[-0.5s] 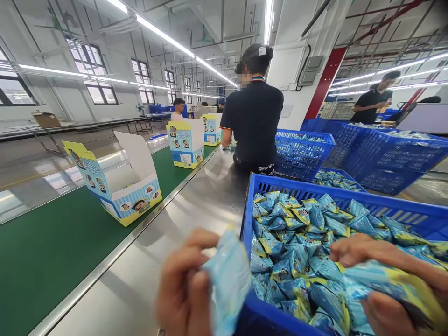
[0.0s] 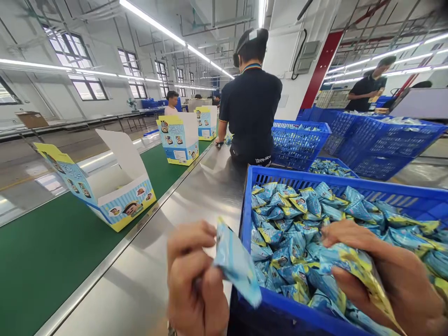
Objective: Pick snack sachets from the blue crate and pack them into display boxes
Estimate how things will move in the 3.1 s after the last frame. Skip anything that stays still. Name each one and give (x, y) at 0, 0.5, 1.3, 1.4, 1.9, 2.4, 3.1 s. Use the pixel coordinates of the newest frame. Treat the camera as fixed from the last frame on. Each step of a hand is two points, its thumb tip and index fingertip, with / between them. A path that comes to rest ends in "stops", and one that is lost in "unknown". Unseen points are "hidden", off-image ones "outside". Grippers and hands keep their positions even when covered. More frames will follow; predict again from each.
blue and yellow snack sachet: (236, 262) (279, 257) (269, 281) (266, 277) (175, 226) (169, 227) (173, 226)
bunch of blue and yellow snack sachets: (354, 275) (334, 278) (299, 282) (294, 278) (197, 207) (191, 207) (198, 210)
left hand: (215, 240)/(225, 245) (263, 235)/(267, 256) (293, 268)/(293, 236) (285, 261)/(289, 243) (178, 202)/(182, 196) (174, 204)/(173, 200) (178, 205)/(185, 199)

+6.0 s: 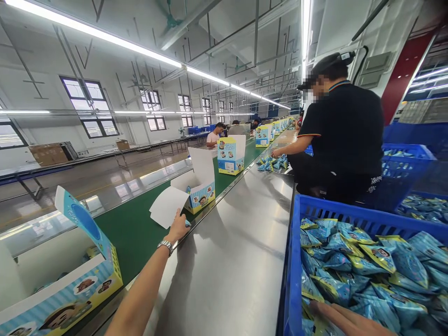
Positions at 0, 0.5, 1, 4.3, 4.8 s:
blue and yellow snack sachet: (186, 224) (168, 174) hidden hidden hidden
bunch of blue and yellow snack sachets: (188, 223) (170, 172) hidden hidden hidden
blue and yellow display box: (194, 191) (192, 190) (192, 191) (160, 228) (160, 228)
blue and yellow snack sachet: hidden hidden hidden (265, 307) (265, 279)
left hand: (192, 223)/(189, 216) (177, 171)/(175, 171) (209, 165)/(201, 158) (280, 299)/(253, 250) (274, 302)/(256, 273)

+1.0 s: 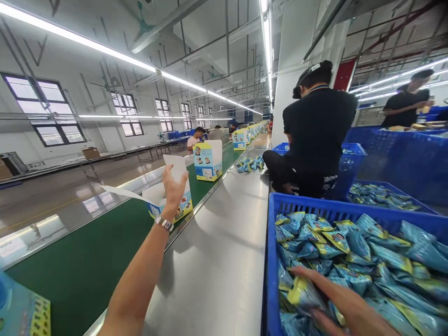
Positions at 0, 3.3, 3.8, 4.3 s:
blue and yellow display box: (170, 200) (120, 251) stops
blue and yellow snack sachet: hidden (239, 317) (241, 284) (260, 272)
blue and yellow snack sachet: hidden hidden (347, 238) (338, 261)
left hand: (187, 171)/(178, 163) (254, 304)/(227, 258) (250, 309)/(234, 279) (267, 266)/(278, 266)

